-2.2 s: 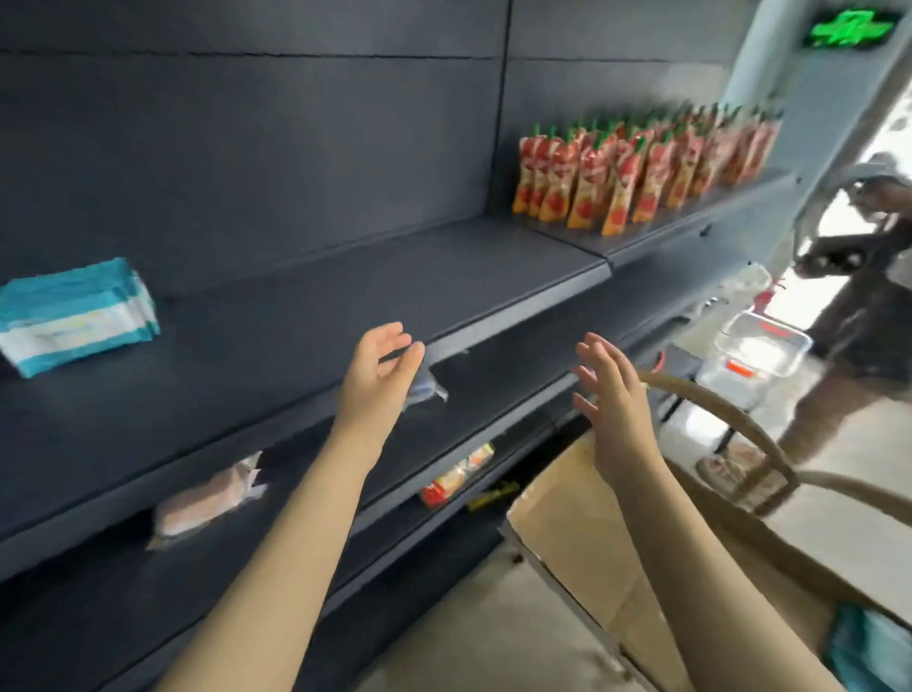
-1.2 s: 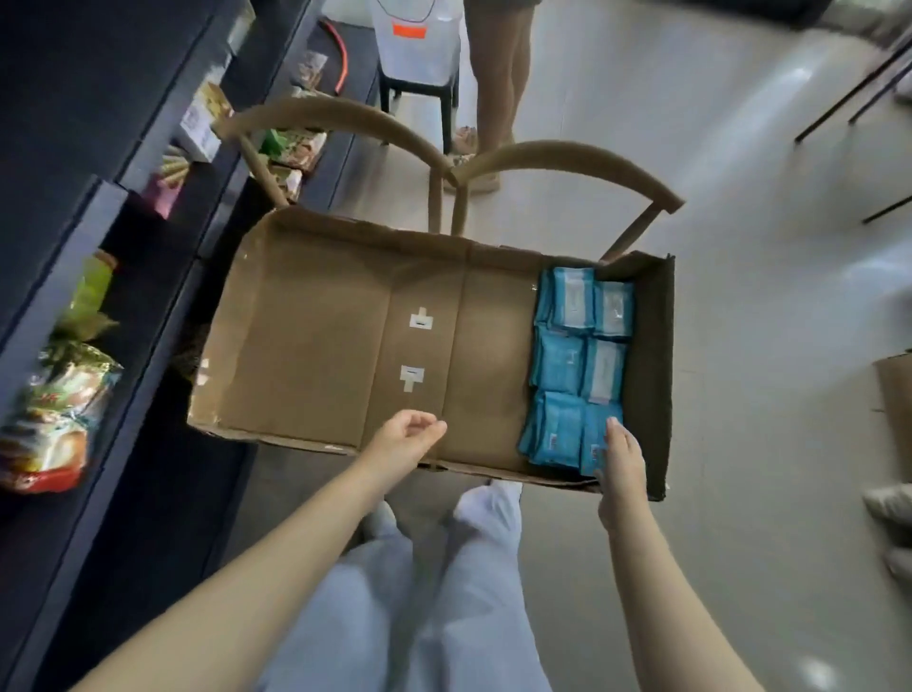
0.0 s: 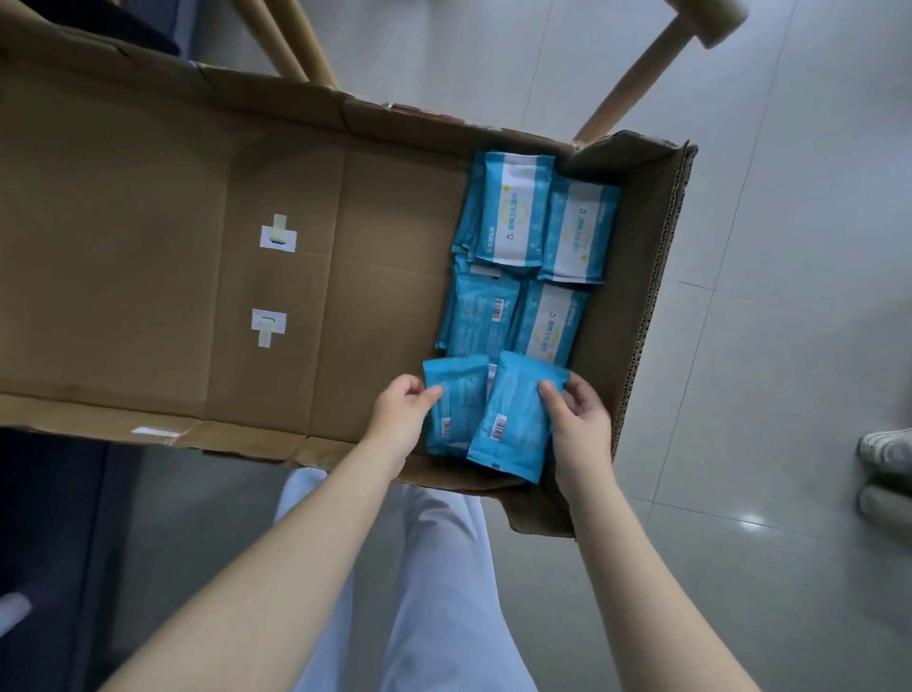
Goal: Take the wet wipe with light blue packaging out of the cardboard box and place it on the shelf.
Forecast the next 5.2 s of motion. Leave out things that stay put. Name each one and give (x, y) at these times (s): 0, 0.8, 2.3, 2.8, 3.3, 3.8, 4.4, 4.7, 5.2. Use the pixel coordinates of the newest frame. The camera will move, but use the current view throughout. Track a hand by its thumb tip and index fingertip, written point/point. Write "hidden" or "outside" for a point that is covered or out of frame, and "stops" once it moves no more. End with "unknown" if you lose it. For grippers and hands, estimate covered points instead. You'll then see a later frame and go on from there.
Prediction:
light blue wet wipe pack: (456, 404) outside hidden hidden hidden hidden hidden hidden hidden
light blue wet wipe pack: (517, 415) outside hidden hidden hidden hidden hidden hidden hidden
left hand: (434, 384)/(429, 396) outside unknown

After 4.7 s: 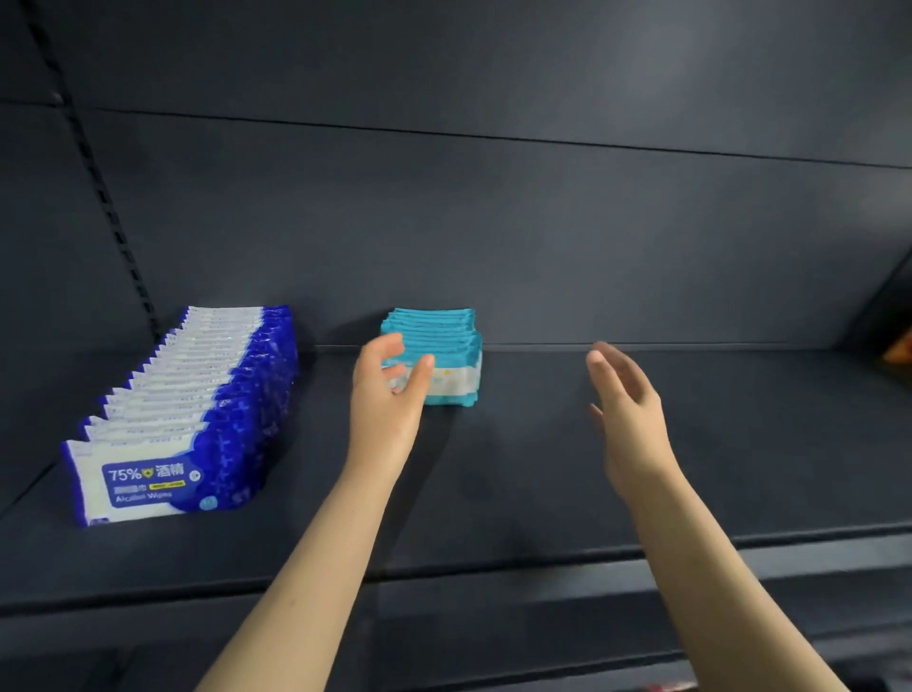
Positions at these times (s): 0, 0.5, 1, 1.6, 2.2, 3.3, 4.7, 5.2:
light blue wet wipe pack: hidden hidden hidden hidden outside outside (487, 473) (405, 394)
light blue wet wipe pack: hidden hidden hidden hidden hidden outside (575, 447) (483, 405)
left hand: (424, 358)/(401, 335) outside/(883, 531) outside outside outside outside (432, 453)/(426, 440) (377, 374)/(373, 367)
right hand: (591, 355)/(593, 342) outside outside unknown

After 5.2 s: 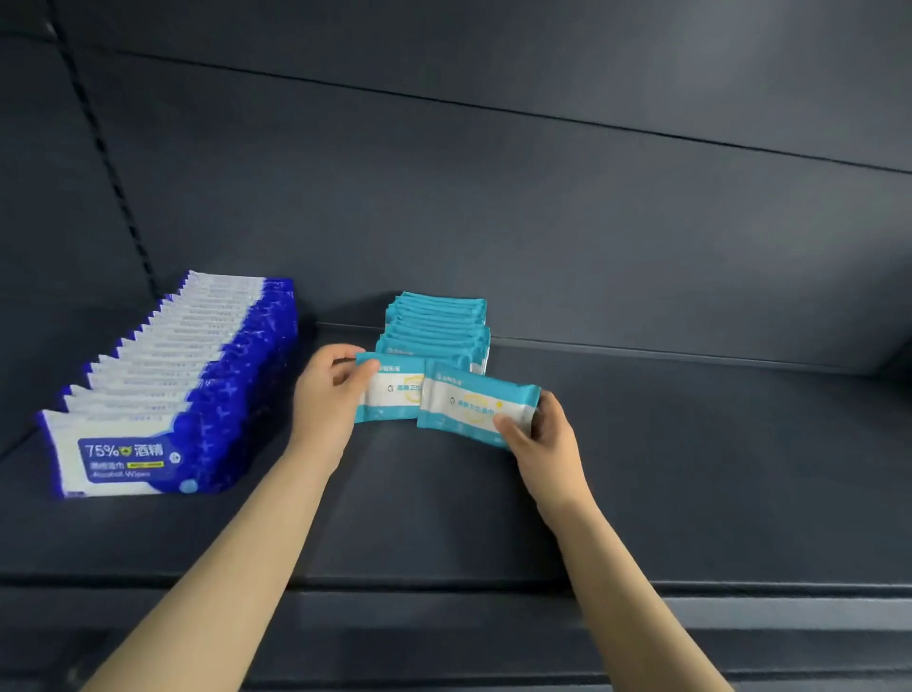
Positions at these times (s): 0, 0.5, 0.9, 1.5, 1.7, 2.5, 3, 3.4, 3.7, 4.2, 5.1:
light blue wet wipe pack: (477, 405) (421, 390) (425, 387) (423, 400) stops
left hand: (370, 362)/(366, 354) (379, 359)/(369, 341) (388, 378)/(374, 347) (571, 435)/(556, 407) (841, 613)/(818, 576) outside outside outside outside outside outside
right hand: (500, 414)/(508, 397) (449, 392)/(469, 378) (452, 395)/(472, 373) (807, 499)/(802, 464) outside unknown

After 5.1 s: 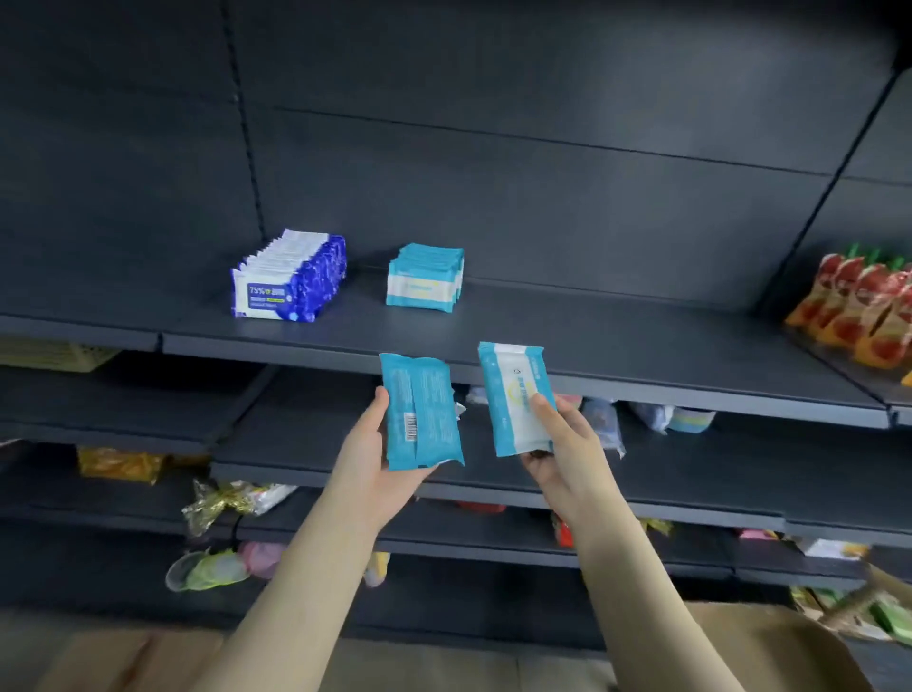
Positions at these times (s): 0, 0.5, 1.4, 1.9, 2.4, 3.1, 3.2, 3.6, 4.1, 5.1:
light blue wet wipe pack: (420, 411) (390, 314) (372, 298) (400, 291) (414, 288) stops
light blue wet wipe pack: (516, 398) (464, 304) (418, 286) (426, 276) hidden hidden hidden hidden hidden hidden
left hand: (390, 387)/(424, 383) (397, 283)/(393, 293) (363, 293)/(347, 267) (391, 290)/(380, 284) (389, 296)/(390, 258) (390, 276)/(385, 239) (399, 262)/(392, 231) (539, 296)/(535, 279) (769, 501)/(759, 489) outside
right hand: (532, 398)/(525, 392) (481, 301)/(479, 300) (440, 279)/(440, 273) (443, 283)/(439, 289) (430, 291)/(442, 272) (463, 281)/(478, 274) (490, 269)/(504, 263) (681, 333)/(692, 329) outside outside

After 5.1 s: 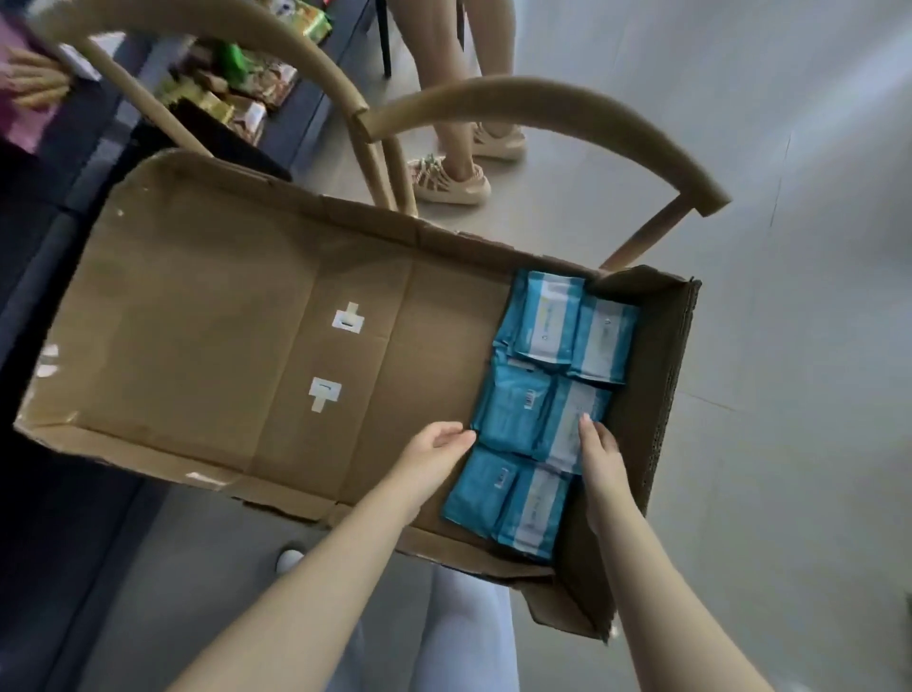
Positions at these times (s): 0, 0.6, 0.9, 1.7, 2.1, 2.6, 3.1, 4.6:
light blue wet wipe pack: (514, 407) (507, 412) (469, 409) hidden hidden hidden hidden hidden
light blue wet wipe pack: (574, 424) (552, 426) (559, 420) hidden hidden hidden hidden hidden
left hand: (474, 428)/(466, 424) (484, 415)/(478, 412) (457, 417)/(447, 410) unknown
right hand: (583, 414)/(592, 420) (554, 429)/(576, 431) (566, 418)/(585, 416) unknown

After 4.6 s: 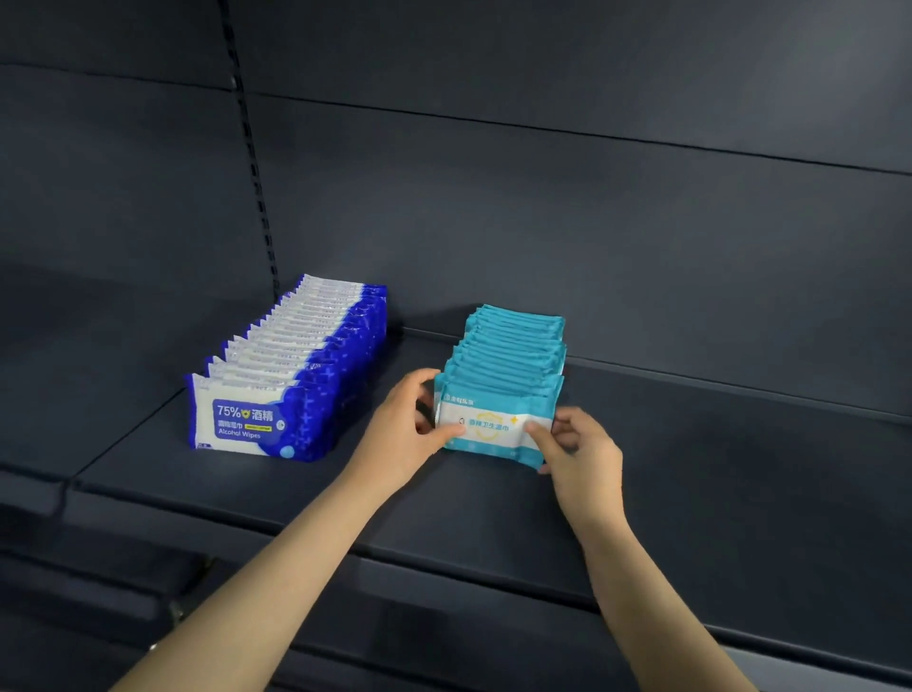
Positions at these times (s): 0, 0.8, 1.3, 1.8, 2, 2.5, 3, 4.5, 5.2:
light blue wet wipe pack: hidden hidden hidden hidden hidden hidden hidden outside (540, 594)
left hand: (460, 426)/(444, 374) (397, 461)/(385, 424) outside unknown
right hand: (531, 425)/(539, 418) (605, 481)/(619, 448) outside unknown

